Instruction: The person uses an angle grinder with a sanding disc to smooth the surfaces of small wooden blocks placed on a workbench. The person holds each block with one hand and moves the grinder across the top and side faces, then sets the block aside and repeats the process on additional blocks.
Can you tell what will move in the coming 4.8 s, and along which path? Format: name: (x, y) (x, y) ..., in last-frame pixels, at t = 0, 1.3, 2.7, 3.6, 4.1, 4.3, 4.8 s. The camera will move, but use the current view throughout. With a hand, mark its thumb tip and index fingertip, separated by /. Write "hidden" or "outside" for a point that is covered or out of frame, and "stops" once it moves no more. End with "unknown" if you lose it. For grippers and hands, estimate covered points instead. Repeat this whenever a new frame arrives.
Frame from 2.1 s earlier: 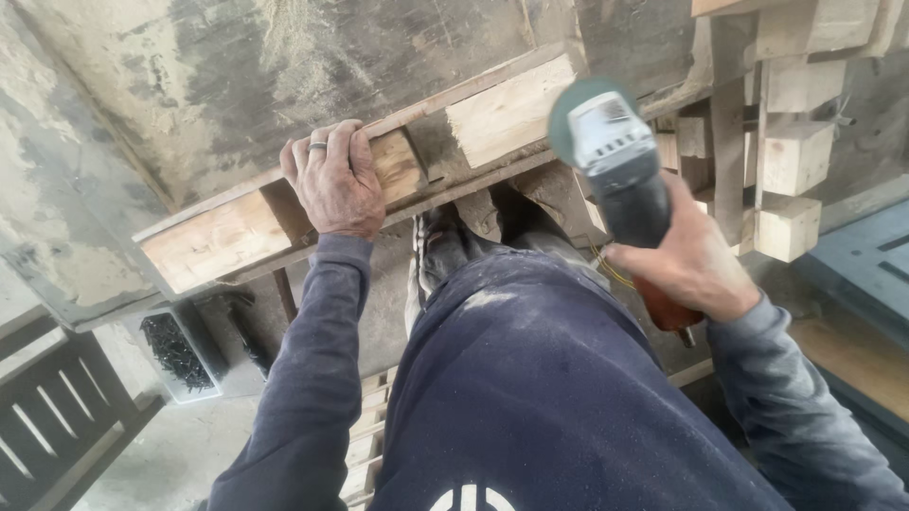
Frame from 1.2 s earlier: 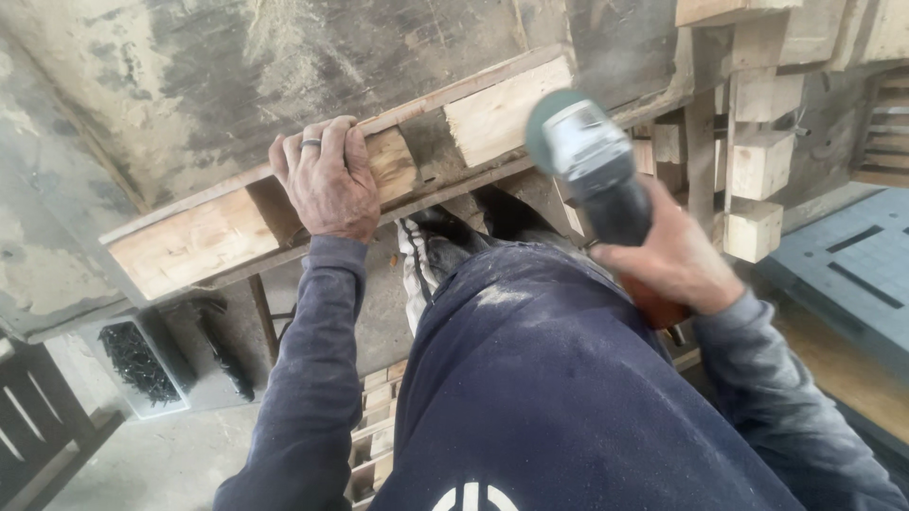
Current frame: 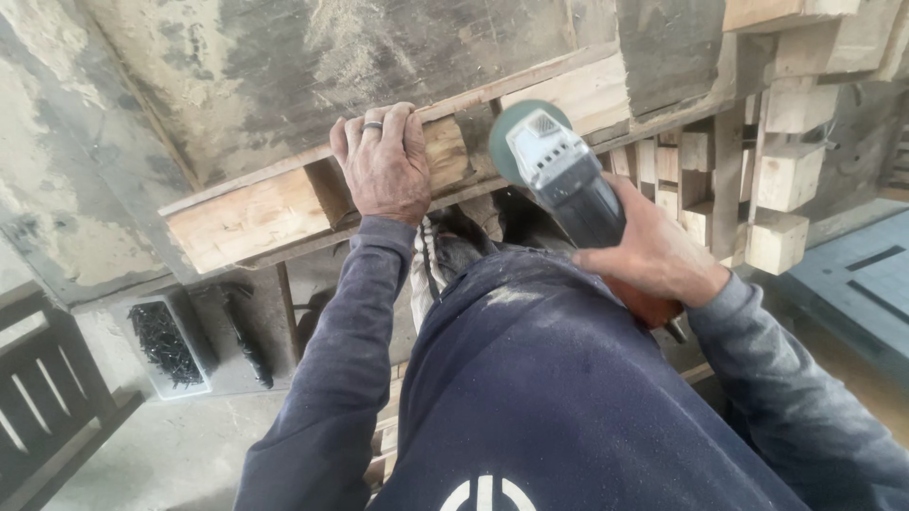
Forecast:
orange and black angle grinder: (581, 207) (693, 195) (670, 168) (582, 152) (625, 140) (559, 144) (741, 154)
left hand: (417, 111)/(407, 105) (418, 110)/(411, 105) (418, 107)/(410, 107) (383, 120)/(389, 112) (385, 128)/(389, 114) (381, 123)/(386, 115) (396, 127)/(397, 112)
right hand: (579, 262)/(599, 174) (684, 245)/(705, 173) (663, 224)/(684, 143) (594, 213)/(603, 130) (621, 205)/(648, 110) (584, 203)/(578, 112) (718, 206)/(747, 131)

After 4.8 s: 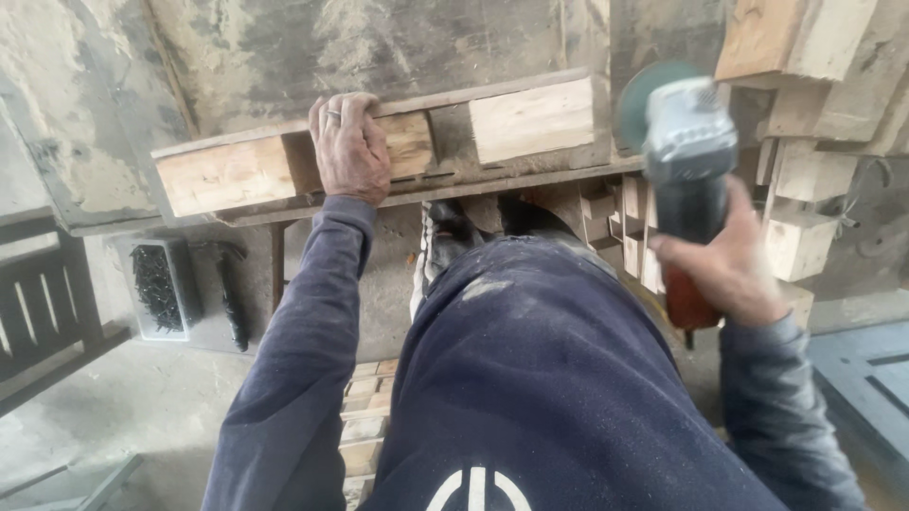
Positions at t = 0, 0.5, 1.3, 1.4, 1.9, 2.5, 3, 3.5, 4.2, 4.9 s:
orange and black angle grinder: (689, 196) (592, 234) (590, 239) (606, 237) (505, 261) (483, 262) (504, 272) (489, 252) (483, 238) (498, 269)
wooden slat with three attached blocks: (378, 146) (379, 143) (379, 145) (383, 145) (393, 147) (391, 150) (393, 148) (393, 150) (394, 151) (401, 149)
left hand: (368, 116)/(370, 102) (368, 118)/(373, 101) (367, 115)/(371, 102) (365, 114)/(370, 103) (281, 117)/(283, 133) (278, 115)/(279, 128) (279, 115)/(279, 130) (279, 116)/(280, 129) (279, 116)/(280, 132) (156, 144)/(147, 129)
right hand: (657, 242)/(702, 176) (586, 284)/(611, 205) (568, 288)/(604, 222) (575, 283)/(624, 222) (493, 314)/(528, 240) (467, 315)/(506, 241) (490, 322)/(522, 258) (476, 302)/(511, 231) (469, 292)/(505, 218) (485, 325)/(520, 254)

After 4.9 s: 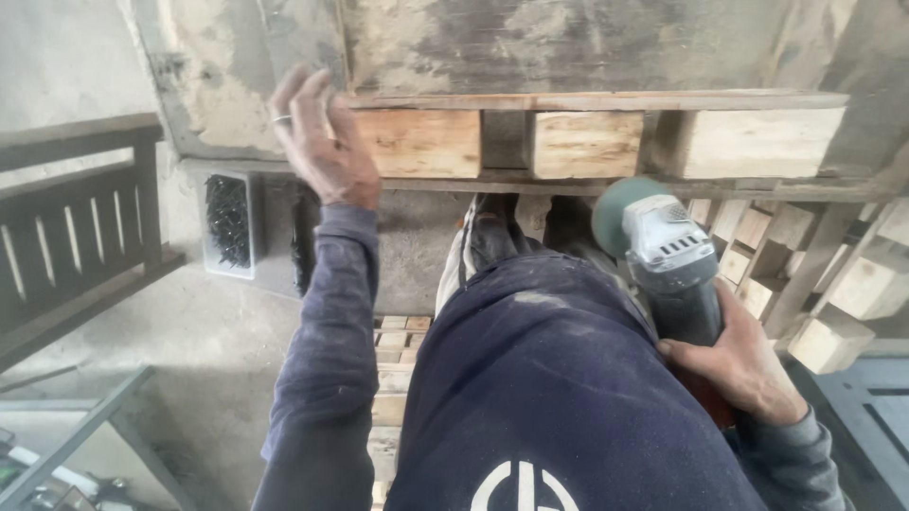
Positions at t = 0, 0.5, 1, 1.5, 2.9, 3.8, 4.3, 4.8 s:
orange and black angle grinder: (676, 291) (749, 255) outside outside outside outside (740, 166) (743, 160)
wooden slat with three attached blocks: (585, 139) (581, 138) (598, 49) (497, 21) (562, 57) (555, 100) (562, 95) (562, 95)
left hand: (332, 91)/(330, 72) (539, 196)/(517, 117) (646, 70)/outside (561, 176)/(539, 152) (548, 87)/(548, 6) (584, 163)/(542, 50) (789, 176)/(763, 161) (817, 156)/(791, 152)
right hand: (665, 351)/(694, 278) (701, 304)/(726, 246) outside outside outside/(891, 155) (882, 218)/(899, 150) (725, 233)/(750, 153) (739, 250)/(750, 183)

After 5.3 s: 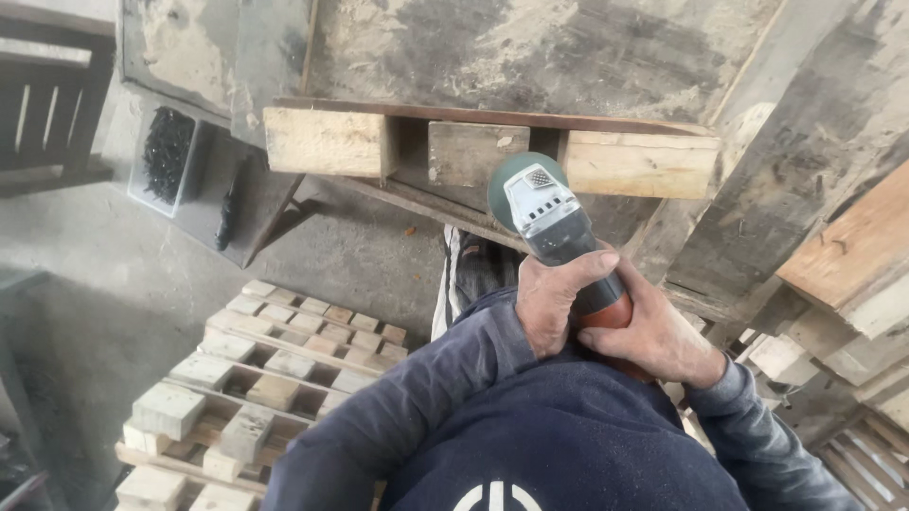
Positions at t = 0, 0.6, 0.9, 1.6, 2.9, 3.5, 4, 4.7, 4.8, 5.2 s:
orange and black angle grinder: (565, 253) (531, 241) (464, 252) (449, 271) (534, 273) (519, 276) (501, 280) (508, 260) (516, 257) (514, 229)
left hand: (606, 258)/(604, 250) (553, 258)/(558, 250) (483, 262)/(494, 255) (466, 274)/(479, 263) (555, 294)/(563, 279) (539, 301)/(547, 288) (532, 284)/(540, 275) (529, 269)/(543, 266) (533, 270)/(546, 262) (523, 258)/(537, 252)
right hand: (587, 338)/(591, 249) (520, 326)/(552, 258) (444, 334)/(495, 275) (443, 351)/(486, 269) (510, 350)/(551, 285) (504, 365)/(554, 298) (475, 349)/(532, 282) (476, 326)/(546, 272) (481, 324)/(546, 275) (482, 316)/(542, 264)

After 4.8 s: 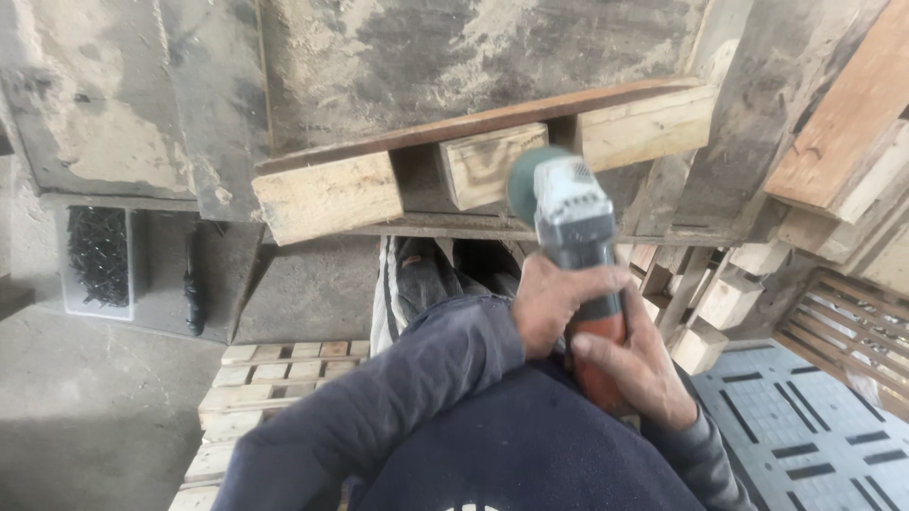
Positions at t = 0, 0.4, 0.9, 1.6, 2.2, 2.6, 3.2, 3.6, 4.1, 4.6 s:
orange and black angle grinder: (581, 260) (574, 234) (531, 275) (540, 284) (572, 252) (594, 267) (548, 267) (542, 263) (574, 282) (606, 238)
left hand: (618, 271)/(615, 256) (612, 264)/(610, 250) (571, 269)/(571, 258) (579, 283)/(574, 264) (609, 273)/(604, 252) (635, 275)/(624, 249) (582, 285)/(575, 254) (577, 278)/(570, 247) (613, 298)/(608, 276) (642, 244)/(631, 226)
right hand: (577, 337)/(601, 264) (577, 329)/(597, 255) (541, 349)/(557, 255) (549, 358)/(565, 257) (582, 329)/(601, 232) (604, 339)/(623, 242) (568, 345)/(584, 240) (568, 343)/(582, 238) (589, 361)/(603, 263) (619, 320)/(635, 220)

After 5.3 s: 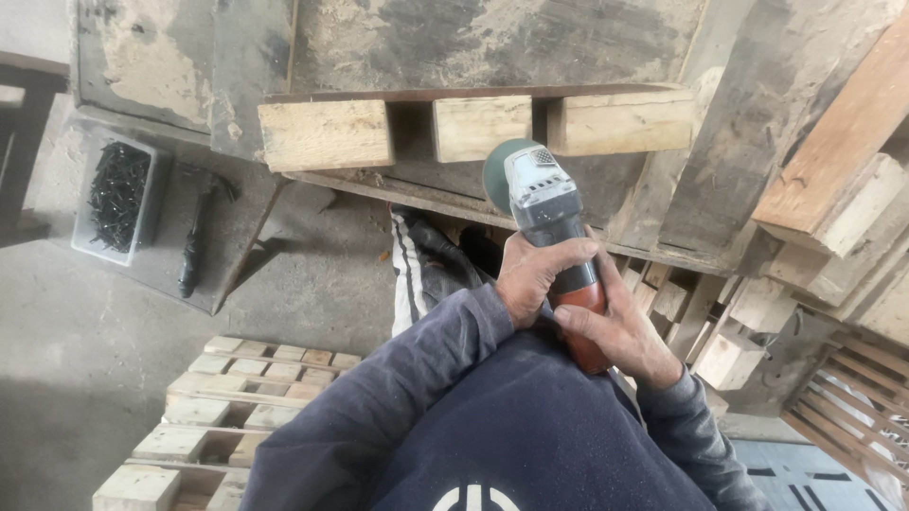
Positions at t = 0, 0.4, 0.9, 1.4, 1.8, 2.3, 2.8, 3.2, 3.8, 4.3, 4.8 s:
orange and black angle grinder: (555, 241) (539, 190) (508, 190) (530, 227) (562, 235) (569, 230) (560, 200) (563, 201) (565, 247) (404, 251) (324, 213)
left hand: (586, 246)/(585, 234) (565, 192)/(566, 183) (544, 190)/(545, 184) (560, 211)/(561, 201) (596, 231)/(593, 218) (605, 230)/(600, 215) (594, 212)/(593, 203) (598, 196)/(597, 197) (598, 257)/(593, 242) (422, 260)/(436, 244) (338, 217)/(356, 205)
right hand: (560, 314)/(582, 236) (546, 263)/(568, 178) (530, 268)/(541, 183) (538, 287)/(559, 197) (567, 295)/(595, 217) (579, 298)/(603, 218) (583, 275)/(601, 201) (582, 272)/(598, 190) (561, 319)/(578, 253) (395, 334)/(439, 240) (326, 295)/(360, 196)

